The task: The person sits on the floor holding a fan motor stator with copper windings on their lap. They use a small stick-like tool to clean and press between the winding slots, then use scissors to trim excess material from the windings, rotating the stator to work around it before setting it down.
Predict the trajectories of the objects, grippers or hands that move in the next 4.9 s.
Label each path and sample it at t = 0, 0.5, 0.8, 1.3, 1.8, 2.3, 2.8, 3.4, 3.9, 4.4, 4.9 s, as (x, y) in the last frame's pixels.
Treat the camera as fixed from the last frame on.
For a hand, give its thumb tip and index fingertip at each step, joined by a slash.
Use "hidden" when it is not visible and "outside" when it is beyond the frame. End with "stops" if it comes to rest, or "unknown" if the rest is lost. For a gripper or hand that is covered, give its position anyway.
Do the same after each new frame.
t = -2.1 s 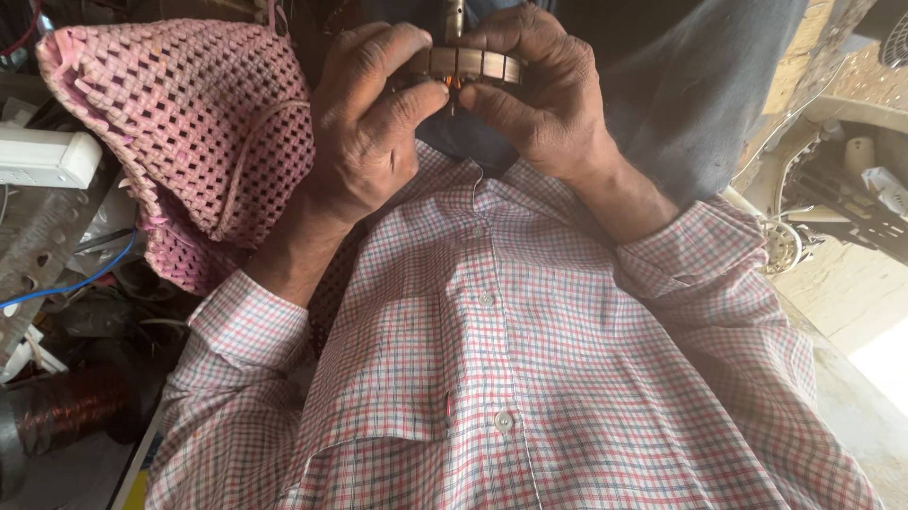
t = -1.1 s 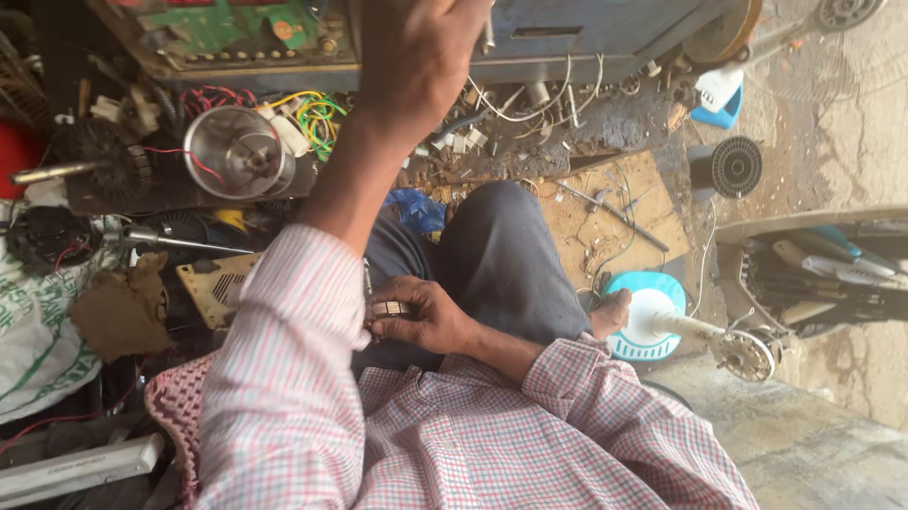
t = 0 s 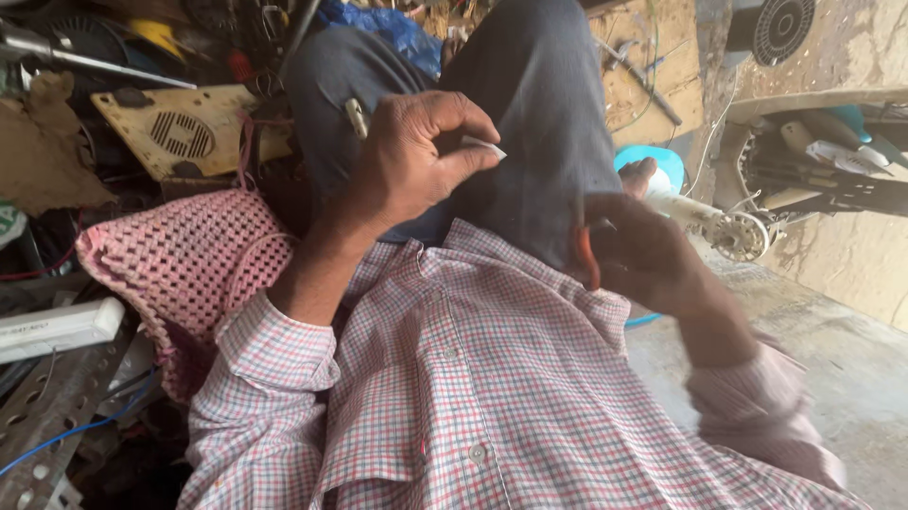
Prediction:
orange-handled scissors: (587, 252) (498, 158) (607, 343) (600, 316) (478, 150) (470, 156) (476, 160) (565, 278) (564, 259) stops
small white insulation piece: (487, 147) (474, 121) (443, 84) (433, 81) (447, 97) (447, 103) (456, 115) (447, 116) (453, 116) stops
left hand: (492, 149)/(485, 137) (470, 124)/(461, 114) (437, 81)/(438, 67) (431, 80)/(429, 64) (438, 95)/(429, 74) (443, 94)/(407, 54) (450, 107)/(419, 64) (447, 116)/(443, 100) (444, 113)/(434, 67) (452, 112)/(439, 81) (456, 113)/(428, 79)
right hand: (579, 282)/(572, 231) (494, 212)/(484, 138) (629, 354)/(597, 334) (555, 294)/(538, 250) (493, 213)/(477, 134) (470, 212)/(461, 135) (482, 214)/(470, 141) (581, 280)/(563, 269) (471, 122)/(463, 109) (470, 118)/(473, 111) (466, 118)/(465, 108)

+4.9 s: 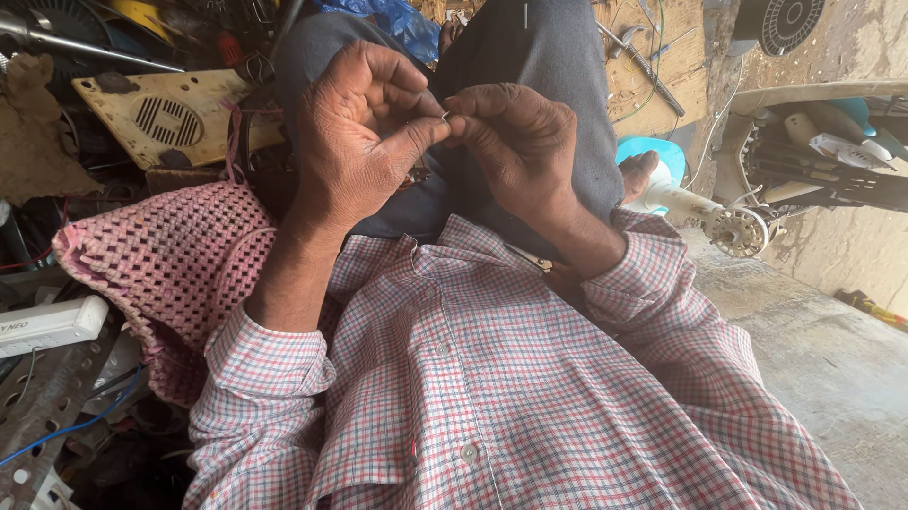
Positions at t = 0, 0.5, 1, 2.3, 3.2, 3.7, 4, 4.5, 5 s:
fan motor stator with copper windings: (411, 174) (368, 170) (366, 168) (369, 167) (363, 160) (353, 175) (356, 173) (358, 165) (355, 174)
small white insulation piece: (445, 116) (330, 89) (355, 182) (369, 176) (362, 168) hidden hidden hidden hidden
left hand: (446, 117)/(416, 82) (325, 84)/(317, 70) (353, 186)/(351, 186) (369, 184)/(335, 150) (349, 184)/(353, 174) (345, 186)/(318, 148) (351, 189)/(336, 168) (366, 189)/(336, 163) outside/(473, 500)
right hand: (457, 122)/(456, 111) (390, 203)/(372, 145) (380, 186)/(362, 149) (379, 192)/(366, 155) (382, 188)/(365, 150) (363, 185)/(346, 141) (379, 191)/(359, 160) (364, 184)/(363, 155) (374, 189)/(369, 160)

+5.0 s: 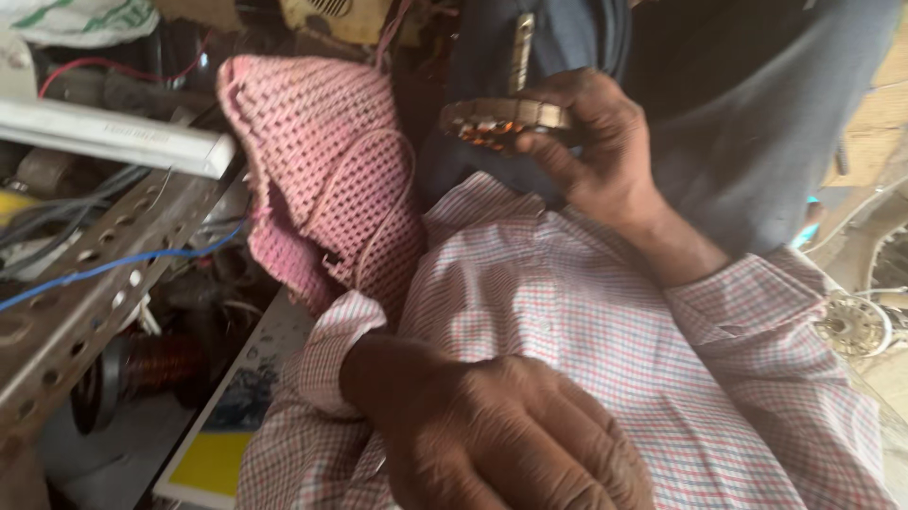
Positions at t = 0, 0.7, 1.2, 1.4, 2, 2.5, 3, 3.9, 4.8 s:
fan motor stator with copper windings: (508, 120) (547, 144) stops
orange-handled scissors: hidden (665, 286) (659, 265) (636, 166) (617, 161) (627, 161) (659, 305) (665, 305) hidden
small white insulation piece: hidden (625, 44) (614, 73) (612, 82) (613, 77) (620, 89) (599, 68) (583, 111) (524, 125)
left hand: outside (615, 39)/(610, 31) (609, 68)/(594, 13) (607, 74)/(597, 17) (608, 69)/(592, 11) (616, 80)/(605, 27) (591, 77)/(605, 45) (569, 108)/(576, 67) (557, 60)/(559, 30)
right hand: (520, 144)/(530, 112) (649, 293)/(661, 278) (659, 293)/(666, 258) (624, 230)/(654, 136) (577, 219)/(611, 127) (580, 211)/(613, 126) (664, 318)/(659, 318) (596, 127)/(590, 103) (573, 119)/(583, 66)

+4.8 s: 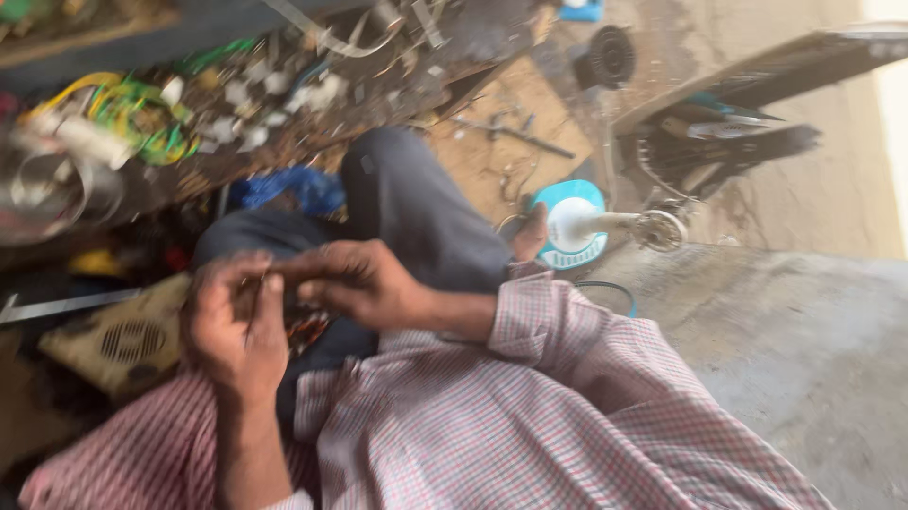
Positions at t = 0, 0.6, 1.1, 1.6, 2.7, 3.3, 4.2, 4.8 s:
fan motor stator with copper windings: (302, 331) (271, 326) (265, 328) (259, 327) (256, 328) (264, 334) (295, 319) (289, 341)
small white insulation piece: (282, 322) (258, 350) (264, 343) (265, 335) (266, 335) hidden hidden hidden
left hand: (272, 274)/(255, 262) (258, 355)/(251, 352) (269, 346)/(263, 346) (266, 344)/(263, 341) (273, 334)/(230, 325) (262, 350)/(250, 342) (236, 359)/(240, 327) (235, 390)/(225, 355)
right hand: (305, 295)/(281, 268) (305, 330)/(275, 307) (297, 336)/(274, 312) (288, 335)/(269, 311) (279, 338)/(269, 312) (299, 327)/(272, 312) (346, 234)/(310, 248) (359, 236)/(312, 255)

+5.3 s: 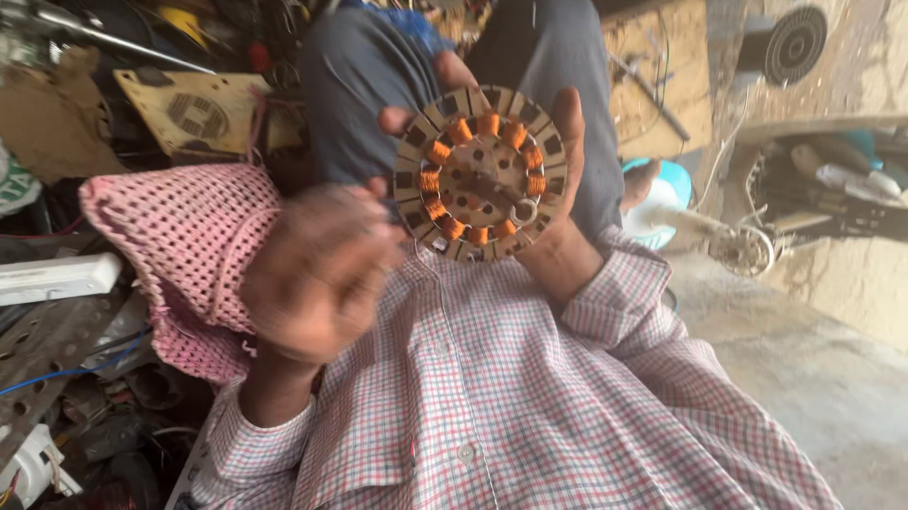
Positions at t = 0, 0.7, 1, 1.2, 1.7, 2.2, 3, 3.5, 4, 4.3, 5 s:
fan motor stator with copper windings: (481, 174) (471, 183) (470, 203) (462, 209) (452, 216) (447, 213) (376, 151) (444, 120) (545, 83) (509, 131) (483, 172)
orange-handled scissors: (546, 253) (546, 253) (546, 253) (546, 253) (546, 253) (546, 253) (546, 253) (546, 253) (562, 285) (376, 252) (424, 263)
left hand: (402, 248)/(390, 226) (396, 299)/(378, 271) (464, 215)/(471, 194) (469, 215)/(471, 205) (475, 208)/(451, 210) (434, 213)/(415, 214) (403, 156)/(372, 135) (407, 167)/(356, 139) (531, 275)/(531, 272) (412, 264)/(402, 234) (445, 303)/(444, 251)
right hand: (573, 84)/(442, 56) (565, 119)/(435, 90) (559, 121)/(440, 125) (538, 136)/(422, 145) (511, 138)/(422, 151) (495, 138)/(422, 163) (462, 130)/(448, 80) (523, 49)/(428, 73) (659, 37)/(525, 29) (605, 64)/(492, 69) (578, 91)/(477, 117)

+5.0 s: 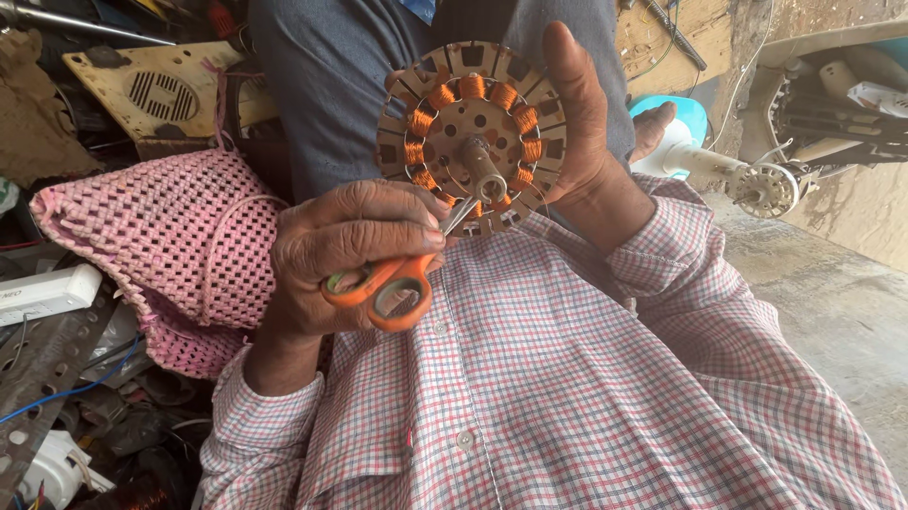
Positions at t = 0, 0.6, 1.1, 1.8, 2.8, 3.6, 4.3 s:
fan motor stator with copper windings: (472, 139) (467, 130) (464, 80) (452, 100) (447, 106) (368, 135) (361, 115)
orange-handled scissors: (404, 264) (398, 288) (349, 197) hidden (304, 192) hidden hidden
left hand: (436, 297)/(428, 243) (414, 306)/(413, 266) (381, 214)/(350, 197) (447, 195)/(430, 156) (445, 157)/(412, 118) (447, 192)/(239, 93) (411, 163)/(286, 12)
right hand: (575, 32)/(460, 74) (567, 30)/(453, 67) outside/(421, 28) (526, 21)/(446, 43) (513, 33)/(422, 57) (405, 93)/(341, 121) (384, 92)/(347, 69)

